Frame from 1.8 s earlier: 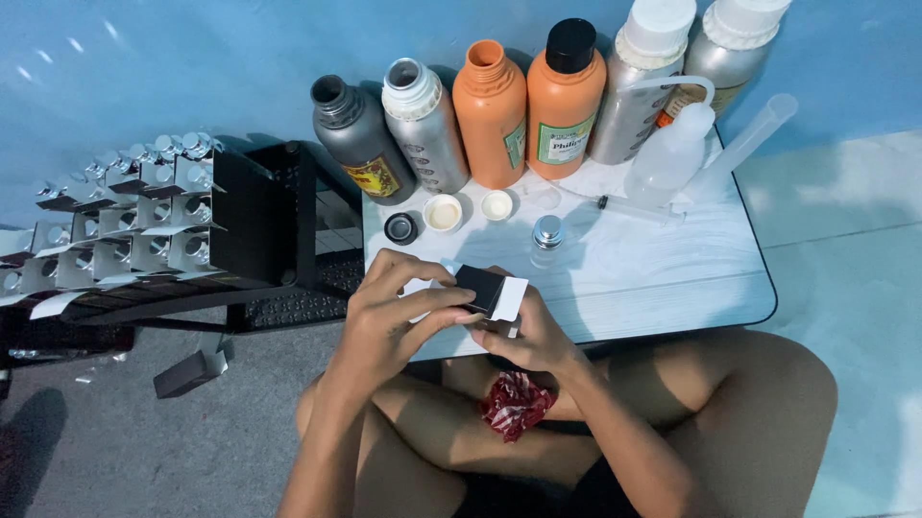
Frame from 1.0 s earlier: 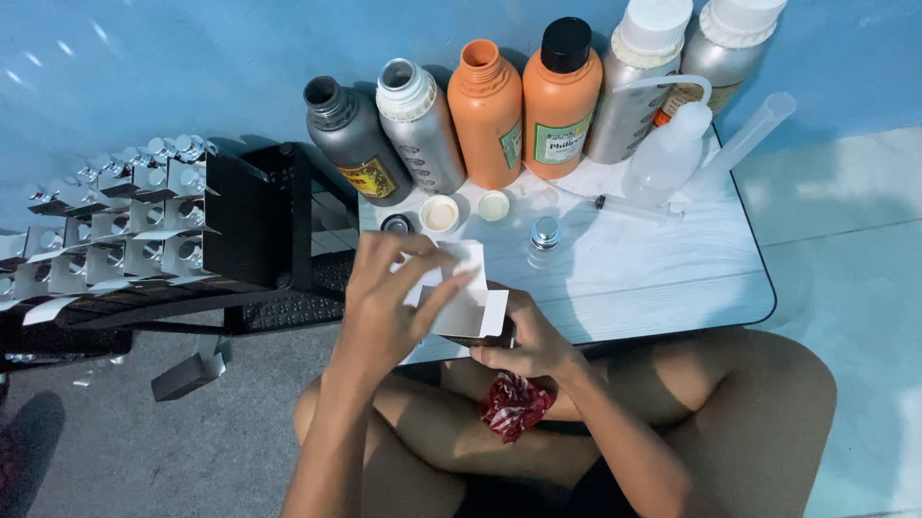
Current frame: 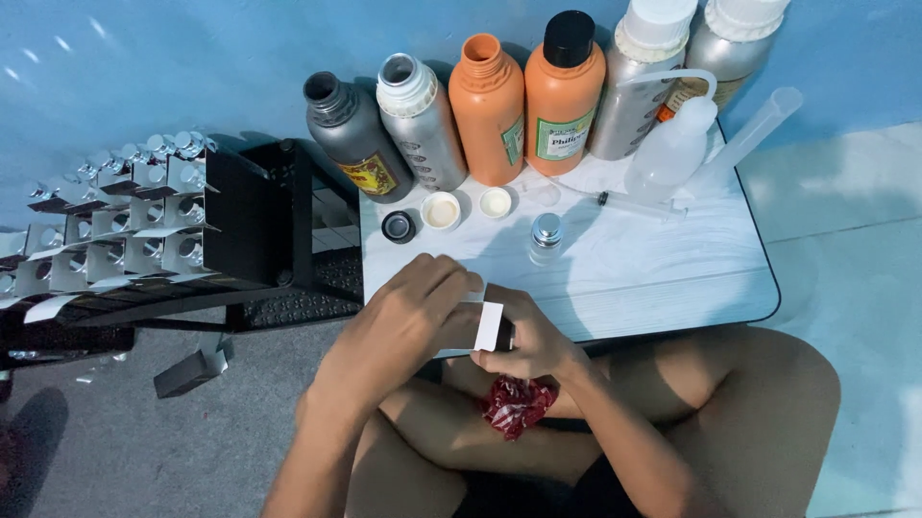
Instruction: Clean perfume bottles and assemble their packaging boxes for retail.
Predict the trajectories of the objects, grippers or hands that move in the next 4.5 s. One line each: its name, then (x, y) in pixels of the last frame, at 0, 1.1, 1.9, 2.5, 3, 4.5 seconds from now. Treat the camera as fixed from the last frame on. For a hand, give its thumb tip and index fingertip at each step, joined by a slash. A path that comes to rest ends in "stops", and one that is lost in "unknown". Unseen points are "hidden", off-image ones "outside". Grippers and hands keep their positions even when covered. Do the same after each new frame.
black perfume box: (481, 324) (476, 332) (477, 336) (464, 317) (470, 310) (467, 322)
left hand: (474, 309)/(472, 299) (460, 315)/(455, 317) (458, 318)/(458, 322) (457, 322)/(419, 249) (459, 333)/(436, 288) (453, 347)/(456, 339)
right hand: (466, 343)/(476, 337) (467, 346)/(459, 328) (467, 345)/(476, 338) (468, 343)/(459, 329) (472, 340)/(461, 309) (472, 360)/(453, 335)

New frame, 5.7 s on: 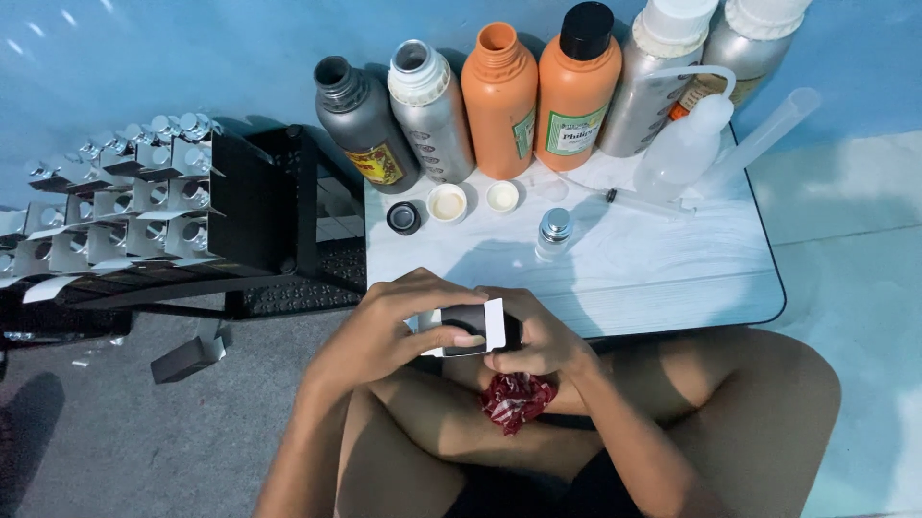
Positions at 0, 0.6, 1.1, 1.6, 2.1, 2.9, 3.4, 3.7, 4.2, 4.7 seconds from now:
black perfume box: (477, 327) (474, 334) (468, 315) (490, 283) (486, 279) (481, 272) (483, 271) (484, 284) (476, 263) (480, 264)
clear perfume bottle with silver cap: (553, 236) (553, 236) (553, 236) (553, 236) (553, 236) (553, 236) (553, 236) (553, 236) (553, 236) (521, 259)
left hand: (473, 344)/(490, 298) (466, 361)/(487, 313) (440, 273)/(422, 253) (453, 302)/(446, 270) (463, 307)/(461, 279) (478, 302)/(457, 267) (509, 326)/(452, 254) (508, 323)/(451, 264) (500, 299)/(452, 253) (509, 302)/(458, 244)
right hand: (481, 354)/(475, 338) (484, 354)/(475, 337) (474, 356)/(459, 321) (463, 321)/(494, 239) (458, 308)/(488, 229) (469, 304)/(499, 231) (478, 312)/(516, 242) (532, 297)/(532, 233) (548, 265)/(609, 214) (524, 284)/(531, 225)

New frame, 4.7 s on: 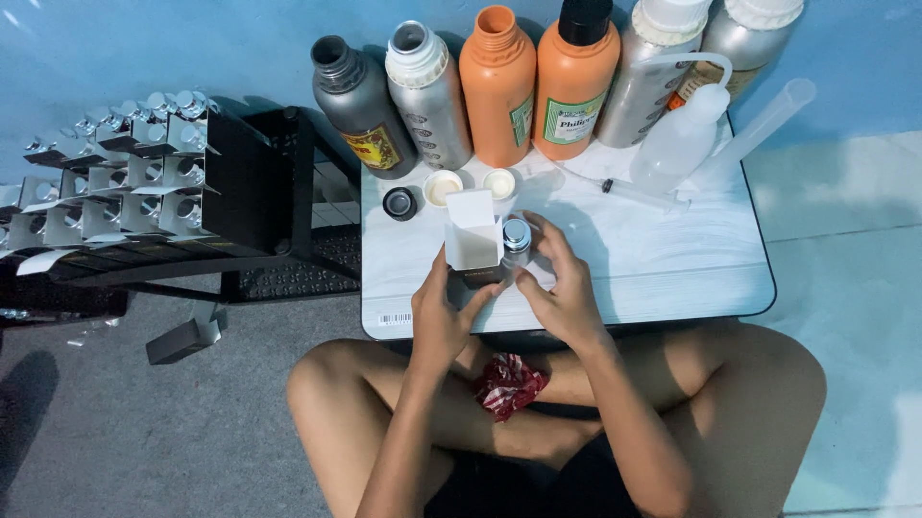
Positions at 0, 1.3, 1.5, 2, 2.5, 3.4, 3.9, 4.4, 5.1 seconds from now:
left hand: (501, 288)/(452, 229) (493, 292)/(457, 250) (493, 286)/(454, 244) stops
right hand: (517, 271)/(525, 211) (505, 271)/(513, 227) (505, 267)/(510, 231) (505, 269)/(517, 239) (504, 270)/(508, 227) (507, 277)/(527, 217) (503, 281)/(522, 219) (510, 283)/(524, 215) (541, 273)/(549, 223)

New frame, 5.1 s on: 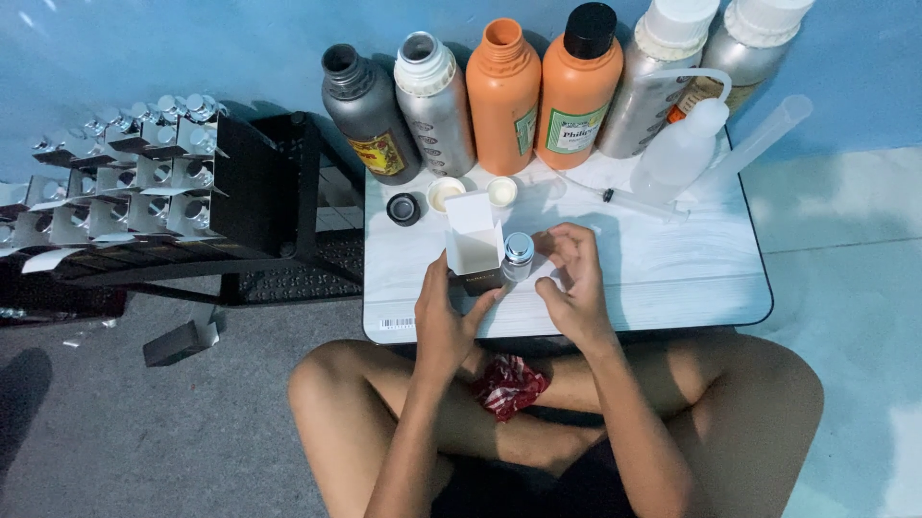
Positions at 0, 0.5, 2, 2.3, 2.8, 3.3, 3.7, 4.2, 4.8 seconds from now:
black perfume box: (475, 253) (475, 253) (475, 253) (476, 253) (492, 254) stops
clear perfume bottle with silver cap: (517, 256) (514, 256) (519, 263) (521, 258) (590, 267) (509, 249) (489, 263) (502, 255) (494, 256)
left hand: (497, 293)/(454, 245) (499, 294)/(451, 244) (497, 293)/(452, 245) (499, 294)/(454, 244) (503, 292)/(463, 241) (505, 290)/(468, 240) (504, 291)/(471, 241) (500, 302)/(466, 241) (482, 301)/(470, 251)
right hand: (542, 279)/(551, 230) (511, 283)/(523, 234) (503, 286)/(522, 225) (506, 282)/(521, 237) (556, 284)/(591, 247) (495, 266)/(532, 216) (488, 276)/(488, 253) (494, 295)/(538, 239) (499, 294)/(518, 258)

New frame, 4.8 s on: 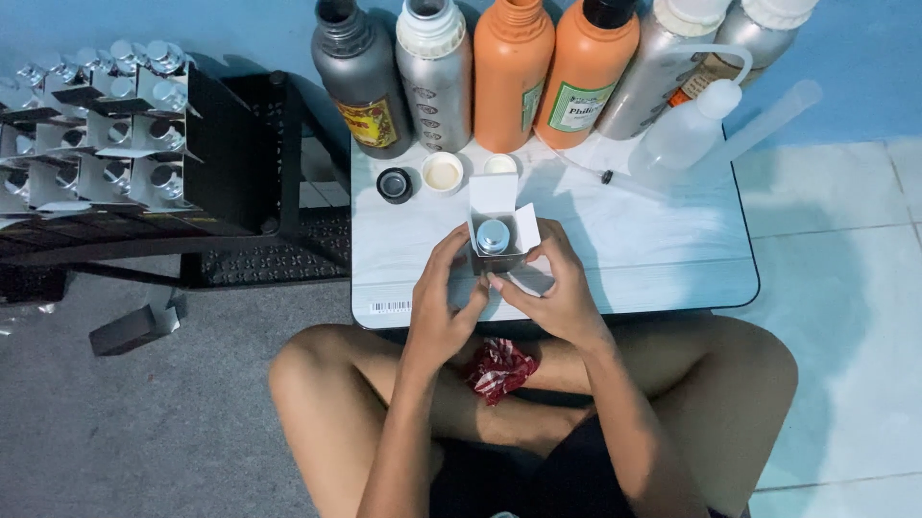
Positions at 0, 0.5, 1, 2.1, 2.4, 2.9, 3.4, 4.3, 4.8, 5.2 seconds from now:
black perfume box: (497, 240) (493, 237) (502, 242) (491, 252) (483, 247) (484, 248) (514, 252) (484, 277) outside outside
clear perfume bottle with silver cap: (493, 237) (487, 235) (494, 233) (495, 242) (490, 235) (490, 236) (514, 243) (486, 269) (1, 164) hidden
left hand: (481, 285)/(469, 232) (475, 282)/(464, 231) (472, 275)/(469, 256) (458, 282)/(463, 234) (463, 287)/(460, 233) (478, 287)/(465, 238) (499, 288)/(480, 248) (486, 298)/(453, 252) (106, 232)/outside outside
right hand: (496, 278)/(517, 240) (498, 269)/(516, 227) (495, 281)/(523, 236) (491, 282)/(509, 244) (494, 275)/(506, 261) (494, 277)/(513, 265) (514, 260)/(505, 244) (480, 296)/(492, 250) outside unknown

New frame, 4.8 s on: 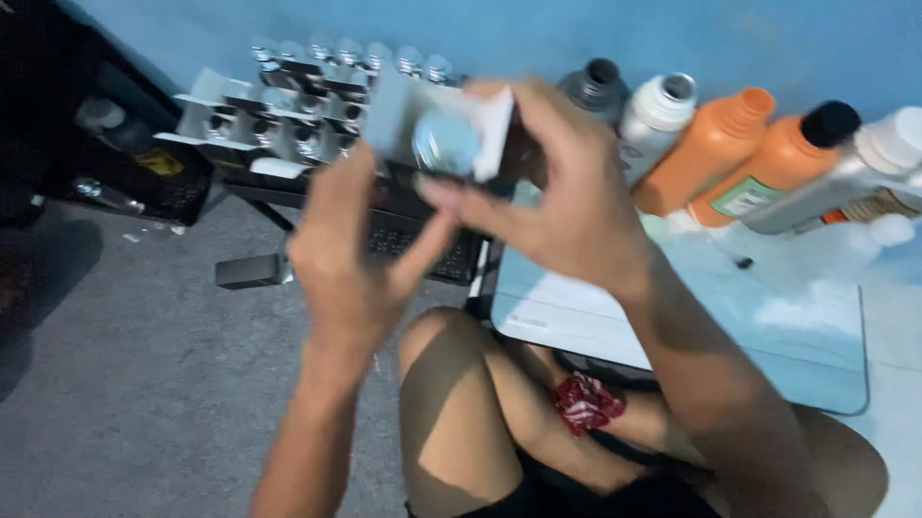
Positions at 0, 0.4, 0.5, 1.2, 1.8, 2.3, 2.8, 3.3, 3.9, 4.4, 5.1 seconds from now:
black perfume box: (439, 141) (258, 36) (224, 15) (276, 8) (277, 20) (274, 28) (275, 29) (269, 52) (283, 75) stops
left hand: (450, 205)/(381, 141) (193, 46)/outside (172, 38)/outside (254, 88)/(254, 73) (247, 98)/(252, 84) (242, 97)/(251, 45) (241, 103)/(244, 64) (239, 106)/(245, 59) (246, 103)/(256, 110) (242, 58)/(261, 11) (448, 81)/(439, 58)

